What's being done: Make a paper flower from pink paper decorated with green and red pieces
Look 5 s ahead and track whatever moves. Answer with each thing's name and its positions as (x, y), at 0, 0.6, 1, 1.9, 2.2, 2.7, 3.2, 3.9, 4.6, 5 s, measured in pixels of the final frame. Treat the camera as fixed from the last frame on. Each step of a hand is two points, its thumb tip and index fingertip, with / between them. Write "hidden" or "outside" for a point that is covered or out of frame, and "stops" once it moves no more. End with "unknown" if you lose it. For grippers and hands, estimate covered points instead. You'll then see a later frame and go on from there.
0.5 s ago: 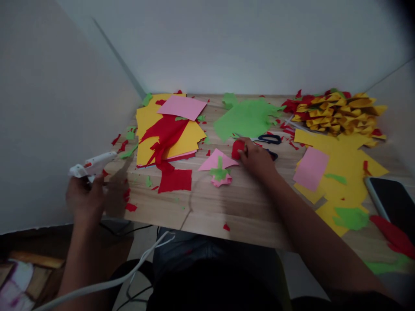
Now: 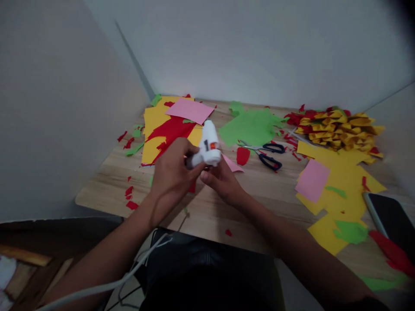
white hot glue gun: (208, 147) (261, 171) (248, 166) (243, 165) (246, 162) (243, 163) (243, 163) (248, 162) (244, 163) (259, 157)
left hand: (203, 162)/(194, 156) (217, 148)/(222, 147) (218, 165)/(226, 161) (220, 166)/(225, 162) (220, 166)/(225, 161) (220, 166)/(225, 160) (220, 166)/(225, 160) (220, 166)/(225, 160) (219, 166)/(225, 159) (220, 164)/(225, 151)
right hand: (198, 174)/(194, 154) (254, 173)/(248, 181) (240, 171)/(242, 185) (235, 169)/(244, 189) (237, 168)/(246, 189) (236, 168)/(247, 191) (236, 168)/(247, 191) (241, 168)/(251, 190) (237, 168)/(247, 187) (250, 167)/(249, 165)

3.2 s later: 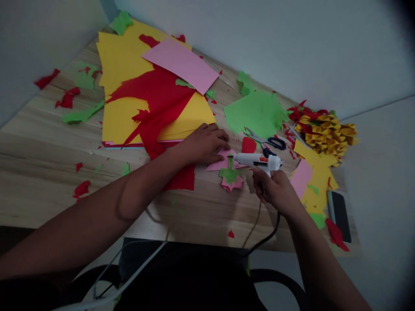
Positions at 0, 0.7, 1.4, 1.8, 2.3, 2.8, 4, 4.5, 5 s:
white hot glue gun: (260, 161) (268, 161) (262, 161) (285, 159) (255, 138) (100, 95) (46, 120) stops
left hand: (224, 157)/(229, 150) (223, 157)/(229, 150) (223, 157)/(229, 149) (225, 155)/(233, 140) (251, 164)/(238, 158) (142, 145)/(126, 146) (41, 76)/(43, 107) (226, 156)/(229, 151) (226, 156)/(227, 152)
right hand: (252, 167)/(260, 194) (259, 168)/(266, 194) (254, 167)/(260, 189) (277, 171)/(266, 165) (242, 167)/(250, 141) (187, 188)/(202, 138) (258, 146)/(251, 144) (242, 155)/(239, 156) (239, 158)/(235, 156)

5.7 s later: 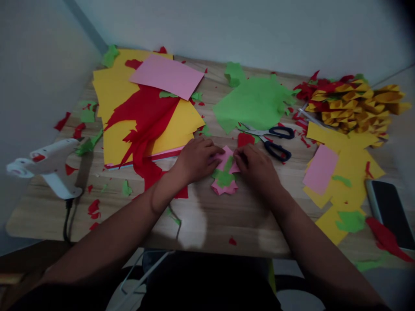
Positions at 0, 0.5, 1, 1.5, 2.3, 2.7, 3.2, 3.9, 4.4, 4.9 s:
left hand: (220, 159)/(222, 153) (220, 159)/(222, 153) (220, 159)/(222, 153) (220, 159)/(222, 153) (220, 158)/(221, 159) (220, 159)/(222, 157) (220, 162)/(224, 151) (222, 164)/(225, 149) (210, 133)/(203, 130) (25, 193)/outside
right hand: (236, 156)/(233, 158) (233, 157)/(231, 159) (237, 155)/(233, 157) (233, 157)/(231, 159) (228, 154)/(224, 156) (238, 158)/(228, 155) (237, 157)/(228, 153) (232, 162)/(223, 162) (259, 145)/(252, 139) (248, 152)/(242, 149)

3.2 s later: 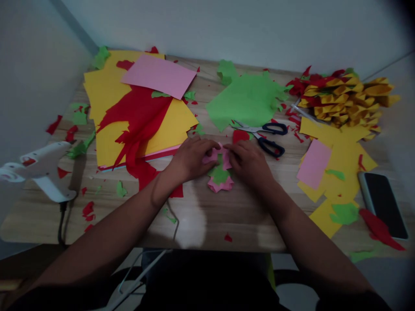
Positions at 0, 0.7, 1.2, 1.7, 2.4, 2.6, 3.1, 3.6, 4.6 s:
white hot glue gun: (37, 165) (37, 165) (37, 165) (37, 165) outside (125, 144) (269, 171) (250, 167) (246, 168)
left hand: (214, 160)/(218, 149) (216, 162)/(219, 147) (196, 130)/(190, 127) (15, 197)/outside (23, 196)/(28, 200) (148, 179)/(147, 176) (216, 140)/(221, 141) (213, 157)/(218, 152) (214, 157)/(220, 149)
right hand: (231, 154)/(222, 150) (226, 160)/(218, 160) (252, 142)/(245, 136) (241, 149)/(235, 147) (237, 158)/(228, 155) (200, 198)/(194, 171) (252, 184)/(241, 180) (241, 176)/(241, 189) (239, 179)/(247, 201)

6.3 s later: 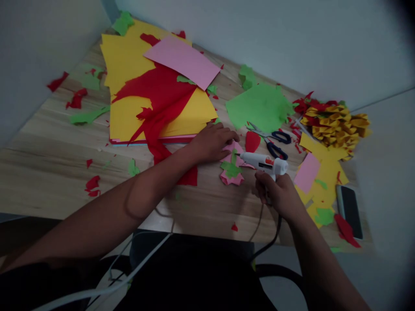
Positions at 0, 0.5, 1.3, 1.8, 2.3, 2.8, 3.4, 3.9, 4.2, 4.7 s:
small red paper piece: (253, 142) (253, 142) (253, 142) (253, 142) (253, 142) (250, 141) (250, 141) (249, 153) (248, 153) (247, 146)
white hot glue gun: (266, 164) (297, 166) outside (34, 127) (31, 125) stops
left hand: (228, 151)/(237, 143) (236, 125)/(225, 129) (27, 147)/(10, 144) (66, 152)/(33, 148) (213, 96)/(202, 100) (234, 150)/(231, 145) (227, 151)/(236, 141) stops
right hand: (256, 172)/(262, 193) (292, 174)/(274, 167) (154, 177)/(144, 135) (269, 133)/(264, 128) (254, 137)/(252, 135) (254, 137)/(256, 133) (254, 139)/(255, 137) (257, 138)/(259, 135) (256, 139)/(255, 138) (256, 145)/(251, 139)

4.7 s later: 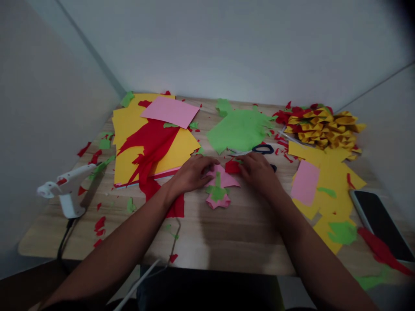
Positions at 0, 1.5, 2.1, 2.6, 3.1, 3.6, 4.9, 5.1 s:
small red paper piece: (233, 168) (220, 171) (220, 171) (220, 169) (217, 169) (217, 182) (220, 189) (220, 188)
left hand: (212, 177)/(217, 165) (210, 175)/(211, 172) (210, 177)/(217, 177) (210, 177)/(219, 178) (209, 176)/(214, 179) (205, 194)/(211, 193) (209, 200)/(216, 193) (209, 199)/(217, 191)
right hand: (239, 165)/(235, 160) (223, 170)/(223, 164) (224, 171)/(221, 161) (224, 170)/(222, 159) (222, 171)/(219, 171) (219, 196)/(214, 191) (228, 198)/(218, 192) (232, 196)/(221, 185)

